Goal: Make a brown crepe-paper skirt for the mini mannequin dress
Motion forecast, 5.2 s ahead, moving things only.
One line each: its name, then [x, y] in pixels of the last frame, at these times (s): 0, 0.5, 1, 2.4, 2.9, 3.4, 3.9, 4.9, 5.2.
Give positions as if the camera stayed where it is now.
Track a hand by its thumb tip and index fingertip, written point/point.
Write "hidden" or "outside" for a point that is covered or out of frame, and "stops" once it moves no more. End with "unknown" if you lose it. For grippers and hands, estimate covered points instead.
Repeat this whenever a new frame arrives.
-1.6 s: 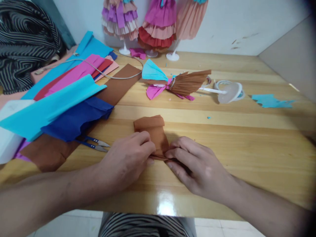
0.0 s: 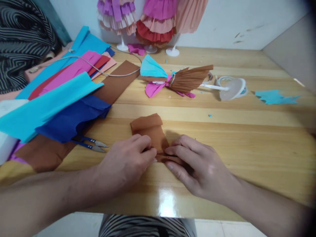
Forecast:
small brown crepe-paper piece: [154, 137] [155, 139] [156, 140] [155, 142] [155, 143] [158, 143] [157, 143] [156, 142] [155, 141]
left hand: [151, 154]/[150, 157] [150, 155]/[149, 158] [149, 145]/[151, 150] [149, 155]/[146, 161] [148, 156]/[144, 163] [150, 157]/[149, 162] [149, 157]/[147, 162] stops
right hand: [170, 159]/[167, 158] [171, 160]/[170, 162] [172, 159]/[172, 166] [169, 162]/[171, 169] [167, 167]/[165, 163] [169, 161]/[171, 169] [168, 163]/[165, 163] [168, 163]/[168, 168] [169, 161]/[170, 169]

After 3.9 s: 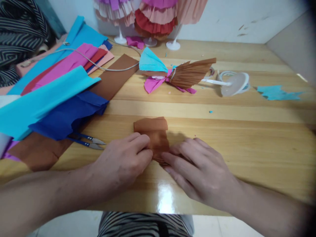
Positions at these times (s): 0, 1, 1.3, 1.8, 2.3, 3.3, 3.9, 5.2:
small brown crepe-paper piece: [156, 140] [155, 139] [154, 138] [162, 127] [158, 121] [154, 122] [153, 118] [155, 122]
left hand: [147, 154]/[145, 160] [147, 155]/[144, 161] [145, 154]/[143, 160] [148, 128]/[150, 130] [125, 100]/[135, 106] [159, 139]/[151, 136] [147, 137]/[147, 134] [148, 143]/[154, 139]
right hand: [167, 161]/[164, 160] [167, 161]/[167, 165] [168, 158]/[169, 166] [176, 129]/[180, 138] [174, 120]/[182, 127] [173, 138]/[172, 145] [168, 159]/[169, 112] [169, 143]/[174, 142]

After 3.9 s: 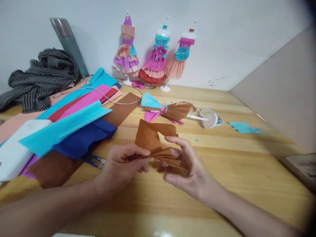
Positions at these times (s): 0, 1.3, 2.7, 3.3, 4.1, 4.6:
left hand: [149, 159]/[150, 157] [150, 164]/[155, 161] [150, 155]/[150, 155] [148, 152]/[152, 152] [146, 150]/[154, 150] [148, 155]/[155, 147]
right hand: [165, 175]/[165, 141] [166, 165]/[169, 164] [166, 156]/[170, 154] [168, 153]/[165, 150] [168, 154]/[168, 155] [167, 154]/[168, 154]

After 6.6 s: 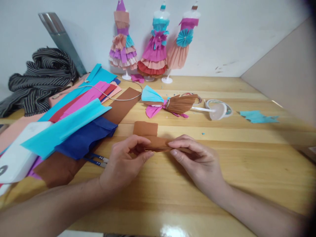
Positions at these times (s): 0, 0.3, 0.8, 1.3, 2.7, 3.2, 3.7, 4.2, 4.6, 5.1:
small brown crepe-paper piece: [154, 141] [153, 141] [154, 140] [155, 142] [154, 142] [158, 143] [159, 144] [155, 144] [156, 144] [162, 150]
left hand: [151, 151]/[150, 147] [148, 150]/[148, 154] [148, 151]/[149, 155] [153, 155]/[150, 156] [151, 153]/[152, 151] [157, 155]/[154, 153] [161, 160]/[158, 135] [162, 158]/[156, 136] [157, 152]/[154, 136] [161, 158]/[160, 140]
right hand: [171, 150]/[168, 147] [171, 150]/[169, 146] [173, 151]/[175, 152] [172, 153]/[177, 154] [171, 151]/[170, 148] [171, 152]/[175, 151] [169, 151]/[175, 152] [167, 154]/[172, 153] [163, 154]/[169, 153] [162, 163]/[161, 156]

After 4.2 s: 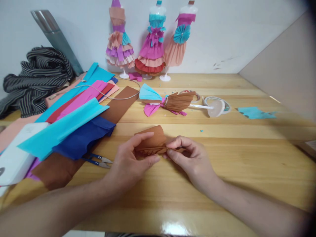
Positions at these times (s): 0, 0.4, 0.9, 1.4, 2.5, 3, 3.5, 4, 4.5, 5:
small brown crepe-paper piece: [154, 142] [154, 142] [160, 148] [158, 145] [156, 154] [155, 155] [157, 154] [157, 143] stops
left hand: [160, 156]/[154, 134] [155, 151]/[152, 134] [160, 157]/[158, 138] [154, 151]/[153, 141] [154, 157]/[159, 143] [155, 161]/[163, 141] [159, 162]/[169, 148] [154, 156]/[160, 154] [153, 153]/[156, 153] [152, 156]/[155, 151]
right hand: [165, 152]/[170, 151] [161, 152]/[167, 152] [160, 162]/[159, 154] [161, 156]/[166, 157] [162, 163]/[161, 159] [162, 166]/[158, 160] [165, 163]/[164, 165] [169, 158]/[165, 159] [165, 160]/[162, 154] [167, 158]/[167, 162]

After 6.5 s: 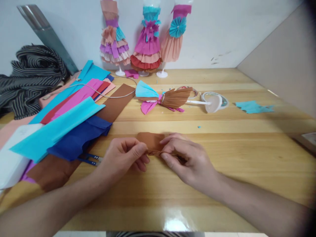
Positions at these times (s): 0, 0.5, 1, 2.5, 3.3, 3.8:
small brown crepe-paper piece: [153, 144] [153, 144] [154, 146] [150, 151] [151, 149] [150, 143]
left hand: [151, 143]/[148, 155] [153, 156]/[149, 154] [146, 146]/[152, 146] [155, 158]/[157, 148] [152, 155]/[154, 150] [152, 158]/[151, 153]
right hand: [165, 152]/[167, 160] [164, 153]/[165, 157] [166, 153]/[165, 156] [160, 154]/[157, 153] [165, 152]/[161, 154] [163, 152]/[160, 156]

